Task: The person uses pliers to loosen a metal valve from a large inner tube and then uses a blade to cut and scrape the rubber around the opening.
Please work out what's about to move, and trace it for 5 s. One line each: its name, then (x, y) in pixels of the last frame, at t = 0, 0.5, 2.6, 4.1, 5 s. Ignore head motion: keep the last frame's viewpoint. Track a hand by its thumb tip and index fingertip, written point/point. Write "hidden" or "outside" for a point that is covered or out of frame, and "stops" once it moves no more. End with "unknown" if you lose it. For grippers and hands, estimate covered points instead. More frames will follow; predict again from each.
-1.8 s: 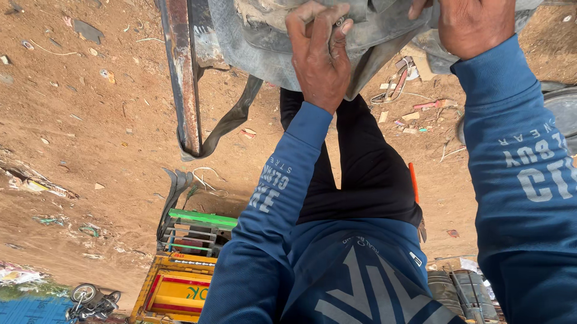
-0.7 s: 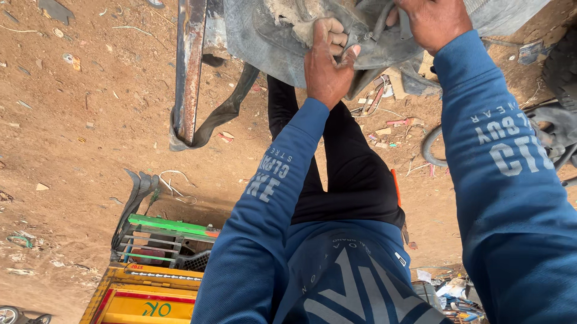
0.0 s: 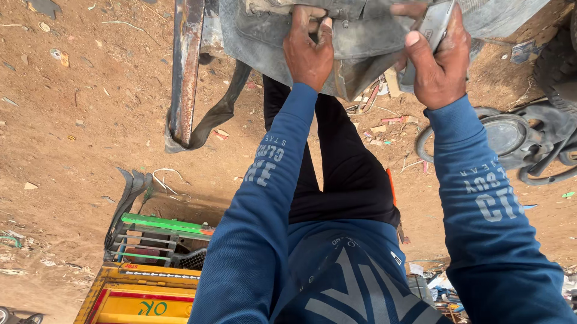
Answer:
silver utility knife: (433, 34) (377, 20) hidden hidden (363, 26)
torn dark rubber tube piece: (347, 36) (291, 35) (275, 52) (283, 61) (348, 47)
left hand: (329, 24)/(320, 17) (341, 24)/(323, 30) (329, 25)/(314, 35) (333, 25)/(319, 31) (324, 21)/(317, 24)
right hand: (407, 32)/(407, 28) (360, 17)/(361, 11) (359, 41)/(362, 23) unknown

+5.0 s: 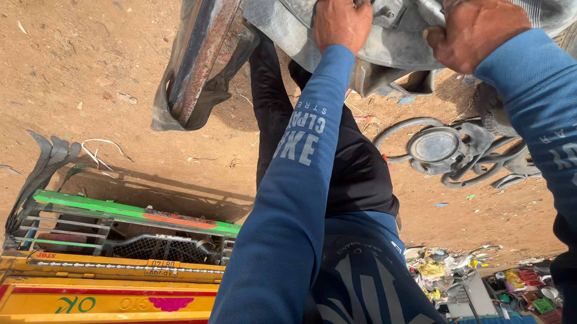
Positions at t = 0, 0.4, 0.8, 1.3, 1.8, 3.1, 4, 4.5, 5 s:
silver utility knife: (433, 11) outside outside outside outside outside (342, 53) (286, 31) (313, 57)
torn dark rubber tube piece: (383, 31) outside outside outside (389, 23) outside outside outside outside
left hand: outside outside outside outside outside outside (343, 75)/(329, 75) (293, 51)/(286, 43) (309, 74)/(301, 73)

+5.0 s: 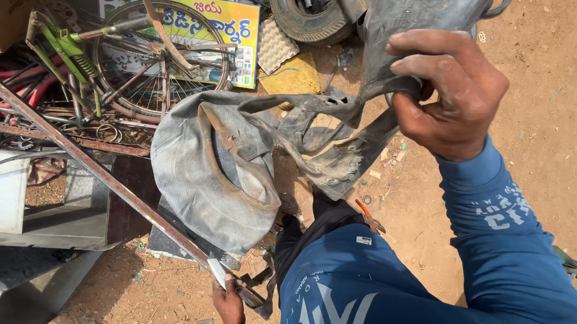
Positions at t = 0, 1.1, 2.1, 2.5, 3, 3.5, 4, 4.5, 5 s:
silver utility knife: (219, 274) (251, 197) (296, 181) (271, 178) (253, 158) (295, 160) (290, 172) (281, 163) (261, 223)
torn dark rubber tube piece: (356, 126) (302, 114) stops
large gray inner tube: (216, 171) (216, 171) (216, 171) (203, 165) (202, 168) (215, 166) (213, 169) (193, 168) (190, 182)
left hand: (227, 275)/(231, 275) (256, 207)/(252, 202) (262, 217)/(241, 200) (255, 210)/(251, 203) (227, 213)/(217, 198) (242, 231)/(235, 211) (211, 256)/(194, 276) (144, 190)/(138, 191) (114, 235)/(84, 242)
right hand: (407, 80)/(404, 68) (325, 126)/(330, 117) (292, 188)/(299, 189) (280, 188)/(280, 186) (250, 167)/(253, 167) (294, 170)/(297, 156) (289, 176)/(292, 164) (282, 166)/(284, 155) (273, 230)/(272, 226)

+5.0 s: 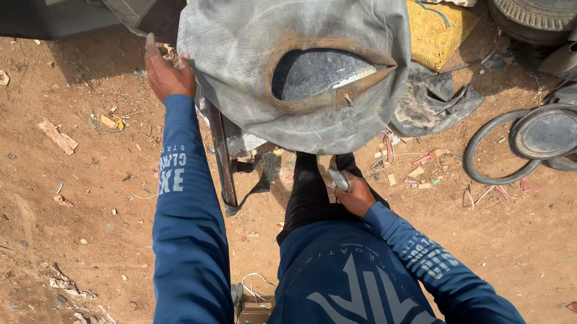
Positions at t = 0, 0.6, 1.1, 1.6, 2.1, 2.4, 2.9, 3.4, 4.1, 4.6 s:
silver utility knife: (339, 180) (387, 188) (386, 191) (389, 192) (392, 188) (391, 184) (377, 163) (355, 99) (361, 76) (349, 76)
large gray inner tube: (302, 67) (318, 62) (299, 56) (285, 27) (299, 30) (292, 26) (304, 6) (310, 9) (319, 15) (319, 15)
left hand: (192, 57)/(157, 36) (314, 121)/(320, 100) (283, 89)/(293, 84) (254, 61)/(253, 53) (311, 116)/(314, 77) (325, 97)/(309, 69) (325, 84)/(315, 58) (331, 79)/(328, 56) (334, 61)/(338, 48) (340, 63)/(337, 48)
right hand: (335, 188)/(335, 182) (380, 198)/(382, 189) (380, 199)/(383, 194) (384, 202)/(387, 196) (387, 196)/(390, 194) (385, 192)/(390, 187) (374, 172)/(377, 166) (349, 102)/(353, 102) (355, 76)/(365, 74) (346, 78)/(350, 85)

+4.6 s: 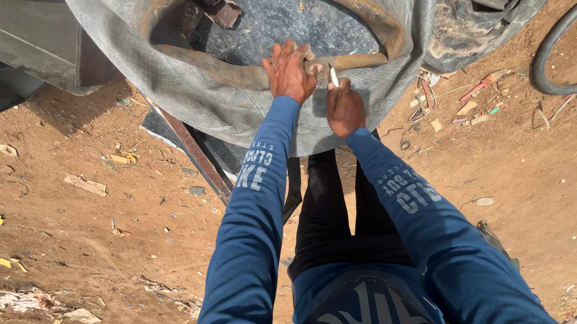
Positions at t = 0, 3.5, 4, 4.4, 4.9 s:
silver utility knife: (334, 79) (347, 87) (319, 91) (313, 79) (298, 74)
large gray inner tube: (261, 36) (261, 36) (261, 36) (261, 36) (259, 64)
left hand: (319, 68)/(308, 49) (291, 63)/(274, 66) unknown
right hand: (330, 84)/(339, 88) (337, 92)/(346, 89) (314, 95)/(326, 86) (306, 83)/(319, 81) (293, 87)/(305, 84)

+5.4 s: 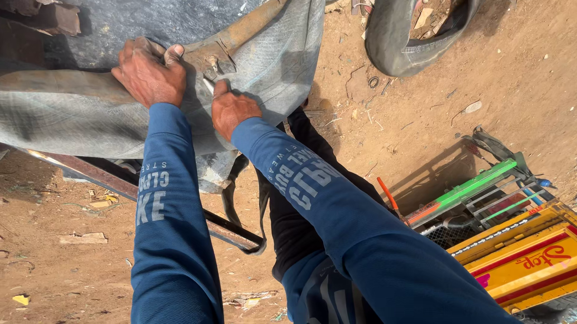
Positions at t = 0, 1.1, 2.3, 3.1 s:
silver utility knife: (209, 86) (375, 17) (346, 89) (213, 54)
large gray inner tube: (144, 63) (109, 14) (123, 29) (178, 17)
left hand: (178, 50)/(162, 59) (168, 57)/(151, 69) (182, 49)/(163, 60) (189, 31)/(175, 41)
right hand: (223, 111)/(226, 95) (368, 1)/(365, 4) (337, 94)/(337, 101) (207, 63)/(224, 60)

